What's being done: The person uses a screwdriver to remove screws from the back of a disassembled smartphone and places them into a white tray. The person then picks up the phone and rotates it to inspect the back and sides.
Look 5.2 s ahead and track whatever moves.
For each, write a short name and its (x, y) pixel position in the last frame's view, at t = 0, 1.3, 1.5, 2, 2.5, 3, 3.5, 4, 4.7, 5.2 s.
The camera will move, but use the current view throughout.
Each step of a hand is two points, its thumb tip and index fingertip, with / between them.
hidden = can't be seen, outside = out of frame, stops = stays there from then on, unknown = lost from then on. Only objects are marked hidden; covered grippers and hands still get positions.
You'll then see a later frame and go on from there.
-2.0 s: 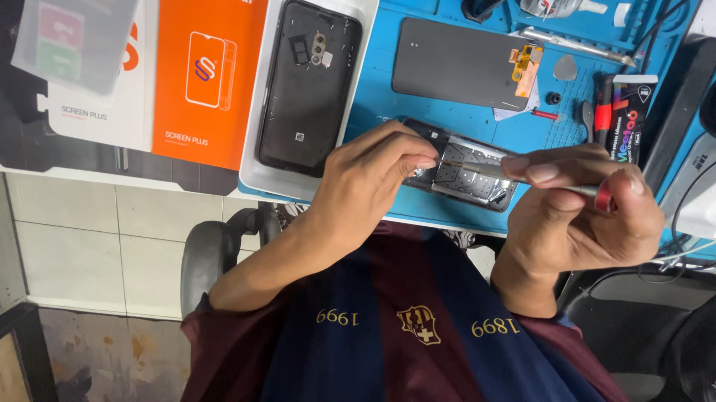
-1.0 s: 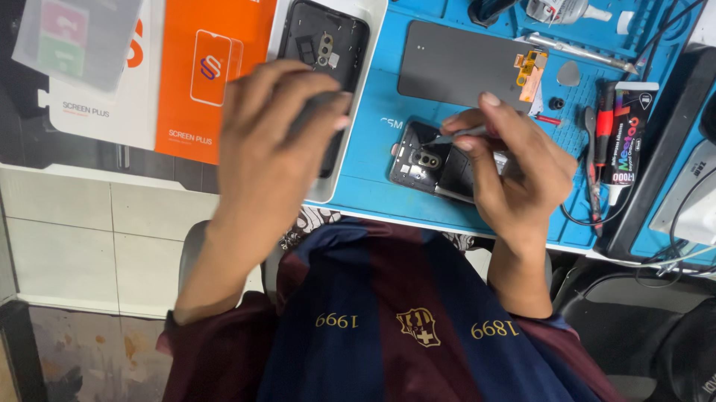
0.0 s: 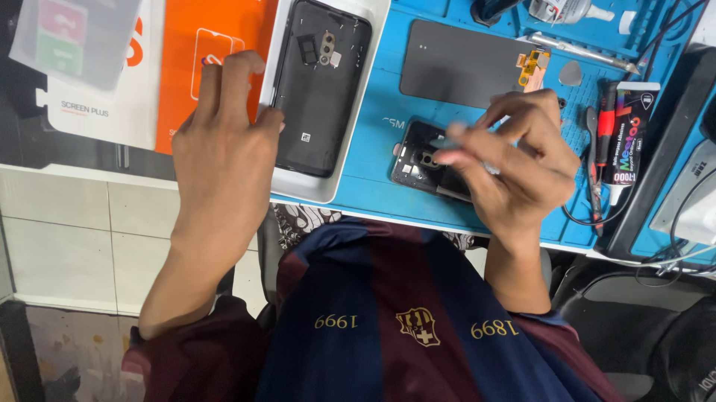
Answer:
silver precision screwdriver with red cap: (450, 143) (547, 176) (539, 172) (533, 166) (554, 168) (484, 141) (460, 148) (460, 152) (470, 144) (539, 188)
disassembled smartphone with exposed internals: (450, 164) (468, 170) (467, 171) (467, 173) (469, 172) (463, 168) (455, 168) (455, 168) (455, 168) (466, 170)
left hand: (264, 132)/(266, 120) (442, 164)/(439, 159) (444, 167)/(439, 159) (442, 164)/(439, 152) (457, 162)/(449, 154) (442, 167)/(452, 129) (298, 106)/(304, 86) (282, 117)/(277, 95) (277, 97)/(276, 89) (436, 168)/(445, 158)
right hand: (428, 161)/(453, 126) (570, 197)/(646, 163) (555, 189)/(619, 151) (547, 170)/(609, 130) (580, 183)/(647, 150) (493, 126)/(510, 109) (439, 164)/(462, 120) (433, 169)/(461, 135) (469, 138)/(478, 117) (549, 201)/(617, 182)

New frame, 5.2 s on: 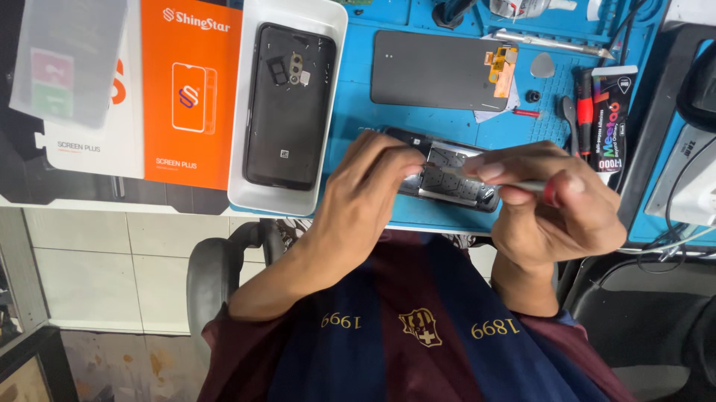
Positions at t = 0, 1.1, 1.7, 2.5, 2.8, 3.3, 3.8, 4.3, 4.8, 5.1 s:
silver precision screwdriver with red cap: (501, 181) (499, 165) (490, 174) (427, 125) (414, 128) (409, 124) (411, 124) (412, 124) (511, 158) (518, 155)
left hand: (409, 170)/(415, 159) (407, 171)/(413, 161) (402, 166)/(409, 162) (299, 118)/(287, 109) (254, 128)/(247, 119) (236, 156)/(241, 154) (232, 140)/(233, 132) (373, 172)/(360, 165) (424, 158)/(421, 125) (434, 160)/(428, 135)
right hand: (516, 193)/(570, 170) (522, 177)/(570, 135) (506, 181)/(556, 154) (432, 116)/(429, 98) (407, 122)/(411, 103) (418, 120)/(411, 101) (412, 120)/(407, 100) (429, 114)/(438, 84) (531, 158)/(583, 125) (544, 155)/(596, 126)

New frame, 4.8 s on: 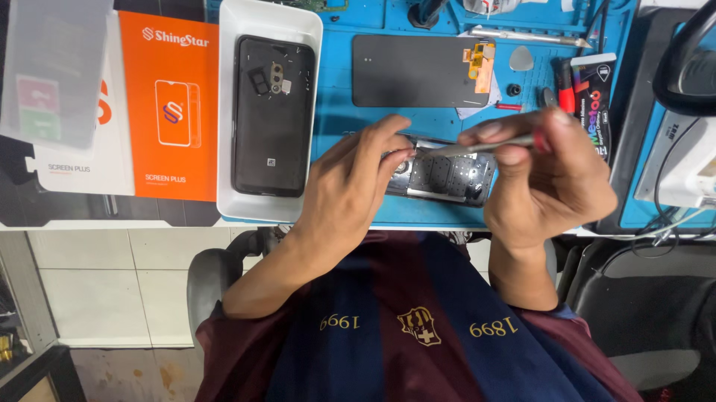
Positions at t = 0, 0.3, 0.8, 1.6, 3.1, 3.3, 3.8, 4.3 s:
silver precision screwdriver with red cap: (488, 145) (495, 142) (498, 144) (466, 157) (438, 128) (436, 134) (440, 136) (440, 139)
left hand: (406, 154)/(399, 121) (417, 154)/(406, 129) (417, 156)/(408, 136) (401, 169)/(413, 150) (300, 91)/(303, 84) (297, 89)/(298, 87) (288, 100)/(277, 100) (280, 100)/(279, 85)
right hand: (508, 144)/(552, 107) (521, 141)/(566, 108) (525, 146)/(568, 113) (481, 143)/(479, 123) (444, 122)/(444, 94) (425, 147)/(442, 110) (432, 138)/(439, 108) (442, 132)/(445, 114)

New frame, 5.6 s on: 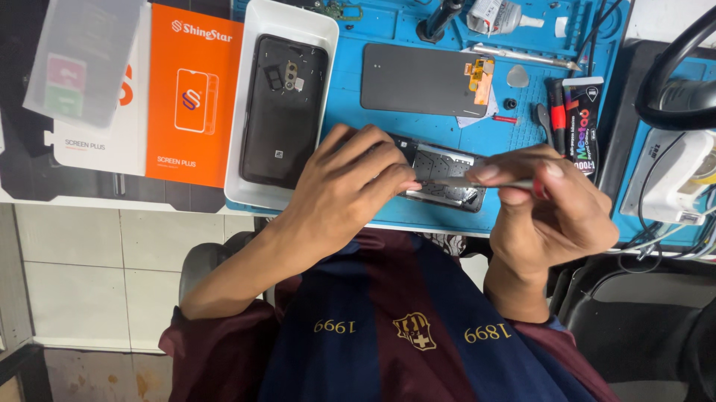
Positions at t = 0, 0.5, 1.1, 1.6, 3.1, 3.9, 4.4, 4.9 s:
silver precision screwdriver with red cap: (483, 183) (434, 161) (420, 169) (423, 173) (469, 184) (428, 174) (490, 192) (493, 204)
left hand: (411, 188)/(403, 179) (385, 175)/(389, 159) (277, 100)/(276, 87) (300, 104)/(300, 103) (408, 187)/(424, 164) (379, 159)/(374, 131) (413, 201)/(413, 163) (415, 202)/(413, 170)
right hand: (505, 189)/(542, 157) (445, 151)/(443, 135) (426, 177)/(427, 159) (415, 190)/(423, 159) (474, 185)/(493, 172) (426, 182)/(434, 160) (492, 197)/(545, 172) (493, 209)/(547, 192)

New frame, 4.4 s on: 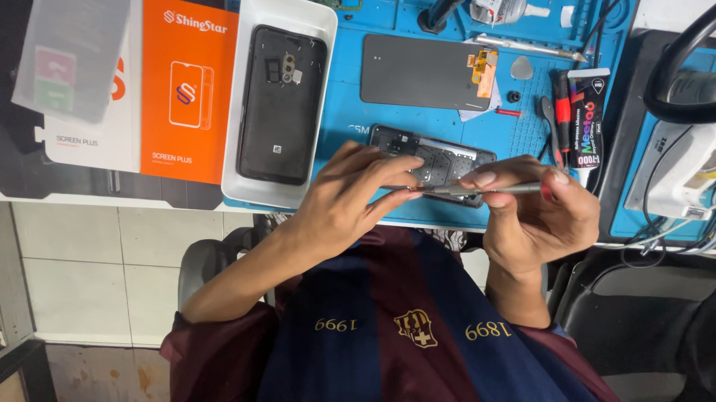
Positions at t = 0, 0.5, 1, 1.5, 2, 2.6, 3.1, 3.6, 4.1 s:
silver precision screwdriver with red cap: (492, 189) (495, 201) (469, 179) (424, 173) (417, 183) (418, 192) (417, 187) (506, 200) (502, 199)
left hand: (414, 197)/(414, 160) (416, 199)/(414, 167) (418, 195)/(412, 145) (302, 107)/(299, 90) (290, 101)/(291, 85) (286, 88)/(280, 90) (352, 156)/(338, 146) (419, 185)/(408, 172) (412, 188)/(401, 176)
right hand: (495, 194)/(549, 169) (495, 206)/(552, 189) (462, 175)/(496, 161) (422, 173)/(430, 151) (419, 195)/(418, 185) (404, 216)/(413, 194) (418, 195)/(419, 183) (535, 216)/(589, 191) (534, 214)/(593, 191)

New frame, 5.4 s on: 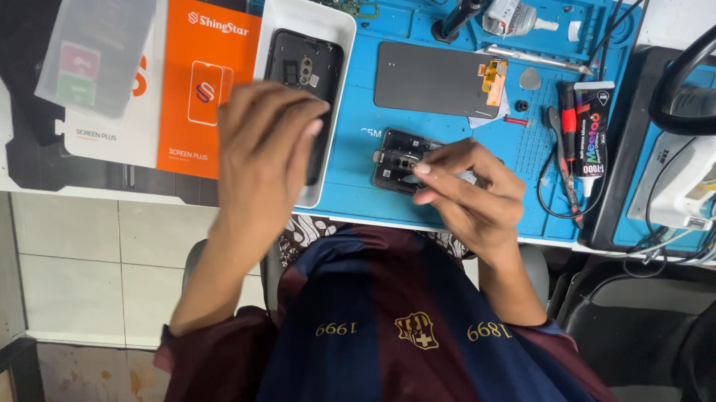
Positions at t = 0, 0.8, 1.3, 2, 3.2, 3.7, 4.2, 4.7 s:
silver precision screwdriver with red cap: (418, 179) (413, 182) (411, 172) (452, 186) (431, 196) (418, 179) (406, 197) (404, 205)
left hand: (316, 126)/(317, 109) (298, 88)/(294, 89) (372, 160)/(370, 148) (391, 186)/(390, 153) (398, 191)/(400, 171) (359, 159)/(332, 110) (283, 110)/(279, 99) (314, 77)/(312, 64)
right hand: (408, 190)/(417, 167) (404, 206)/(415, 175) (414, 183)/(417, 159) (469, 179)/(487, 171) (435, 188)/(446, 182) (425, 177)/(426, 162) (392, 215)/(405, 182) (389, 224)/(400, 201)

